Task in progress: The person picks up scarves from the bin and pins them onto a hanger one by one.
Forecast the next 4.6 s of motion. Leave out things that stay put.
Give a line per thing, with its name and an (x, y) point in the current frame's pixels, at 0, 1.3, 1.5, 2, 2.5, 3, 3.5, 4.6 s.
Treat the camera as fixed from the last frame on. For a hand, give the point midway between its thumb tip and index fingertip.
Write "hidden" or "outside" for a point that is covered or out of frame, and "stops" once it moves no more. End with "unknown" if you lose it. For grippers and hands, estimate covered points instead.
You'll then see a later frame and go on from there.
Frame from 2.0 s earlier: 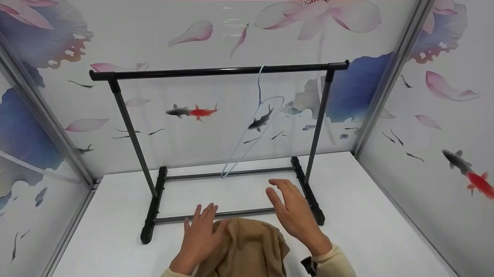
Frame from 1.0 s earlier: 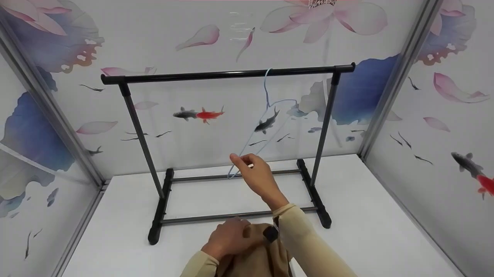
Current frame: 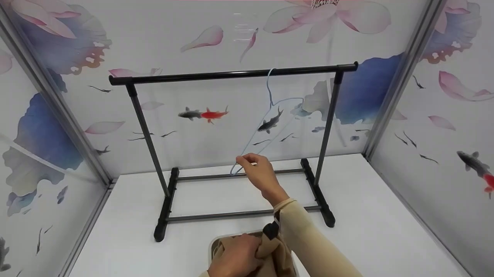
light blue wire hanger: (272, 106) (273, 103) (274, 103) (263, 102) (248, 144) (239, 175) (228, 195) (250, 183)
tan fringed scarf: (262, 259) (262, 258) (259, 255) (258, 251) (252, 242) (251, 234) (254, 234) (247, 242)
left hand: (265, 258) (260, 248) (247, 247) (250, 233) (248, 208) (247, 191) (256, 186) (213, 220)
right hand: (241, 160) (296, 151) (296, 150) (296, 148) (292, 183) (289, 212) (289, 227) (304, 223)

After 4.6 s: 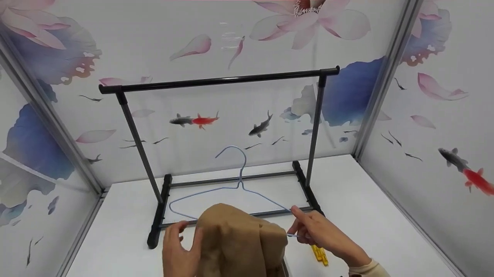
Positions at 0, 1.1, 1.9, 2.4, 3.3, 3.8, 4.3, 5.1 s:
light blue wire hanger: (240, 185) (241, 189) (232, 190) (226, 191) (241, 185) (241, 188) (241, 186) (231, 191)
tan fringed scarf: (238, 243) (242, 239) (207, 242) (217, 245) (239, 248) (239, 246) (241, 250) (218, 249)
left hand: (205, 223) (218, 206) (265, 235) (271, 222) (207, 224) (198, 211) (226, 225) (269, 228)
right hand: (294, 222) (298, 226) (291, 225) (295, 225) (311, 221) (311, 225) (311, 222) (288, 236)

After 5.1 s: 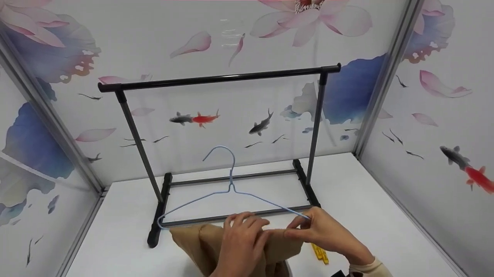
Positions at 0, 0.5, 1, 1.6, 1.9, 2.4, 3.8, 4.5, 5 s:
light blue wire hanger: (232, 189) (241, 184) (248, 181) (239, 179) (237, 174) (235, 174) (244, 173) (243, 174) (234, 174)
tan fringed scarf: (219, 248) (242, 248) (246, 246) (247, 247) (243, 234) (233, 246) (244, 245) (247, 244) (254, 251)
left hand: (270, 227) (210, 227) (197, 219) (244, 223) (238, 198) (271, 218) (219, 221) (212, 206) (261, 228)
right hand: (289, 234) (297, 231) (304, 230) (311, 216) (308, 216) (306, 213) (319, 209) (321, 212) (313, 210)

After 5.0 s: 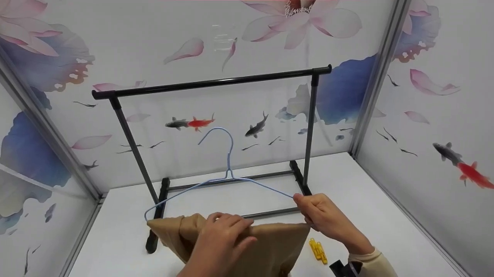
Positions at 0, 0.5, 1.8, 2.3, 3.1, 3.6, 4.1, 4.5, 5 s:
light blue wire hanger: (229, 177) (224, 186) (240, 177) (232, 180) (243, 179) (239, 179) (240, 177) (235, 169) (233, 164)
tan fringed scarf: (251, 252) (255, 250) (247, 248) (219, 251) (248, 254) (242, 253) (240, 246) (235, 239) (233, 236)
left hand: (257, 229) (261, 226) (194, 230) (271, 232) (195, 197) (189, 210) (185, 208) (180, 207) (176, 206)
right hand: (308, 210) (304, 214) (318, 209) (311, 210) (319, 205) (316, 202) (318, 191) (315, 207) (309, 239)

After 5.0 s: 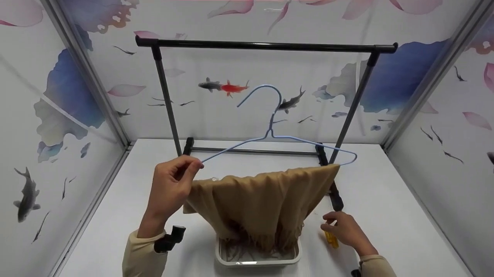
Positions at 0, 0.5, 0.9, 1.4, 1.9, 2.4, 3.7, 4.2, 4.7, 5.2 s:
light blue wire hanger: (269, 135) (273, 137) (274, 137) (276, 135) (278, 136) (283, 137) (275, 139) stops
tan fringed scarf: (259, 206) (260, 208) (261, 208) (261, 207) (247, 217) (278, 204) (258, 210) stops
yellow clothespin: (328, 235) (326, 232) (332, 219) (296, 208) (223, 188) (207, 188) (204, 185) stops
yellow clothespin: (334, 241) (334, 241) (334, 241) (334, 241) (334, 241) (334, 241) (334, 241) (334, 241) (341, 237) (341, 233)
right hand: (325, 222) (331, 226) (333, 215) (303, 204) (236, 184) (217, 182) (294, 200) (343, 214) (340, 232) (343, 229)

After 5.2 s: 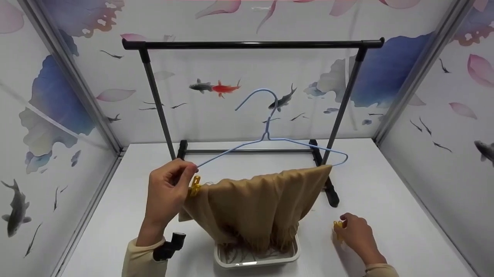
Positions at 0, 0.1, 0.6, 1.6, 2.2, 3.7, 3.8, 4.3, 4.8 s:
light blue wire hanger: (266, 138) (266, 138) (267, 140) (276, 150) (272, 147) (277, 93) (278, 89) (278, 64) (270, 72)
tan fringed scarf: (253, 209) (253, 210) (254, 210) (257, 215) (258, 216) (259, 176) (260, 173) (258, 150) (263, 140)
yellow clothespin: (195, 186) (195, 186) (196, 187) (201, 188) (200, 186) (211, 125) (213, 120) (214, 98) (219, 99)
yellow clothespin: (338, 227) (338, 222) (335, 186) (319, 176) (321, 178) (318, 127) (317, 122) (315, 103) (304, 105)
left hand: (202, 170) (203, 170) (205, 171) (209, 175) (208, 170) (169, 123) (169, 125) (171, 129) (170, 130)
right hand: (340, 224) (338, 220) (343, 191) (328, 173) (327, 167) (335, 123) (335, 120) (333, 99) (321, 101)

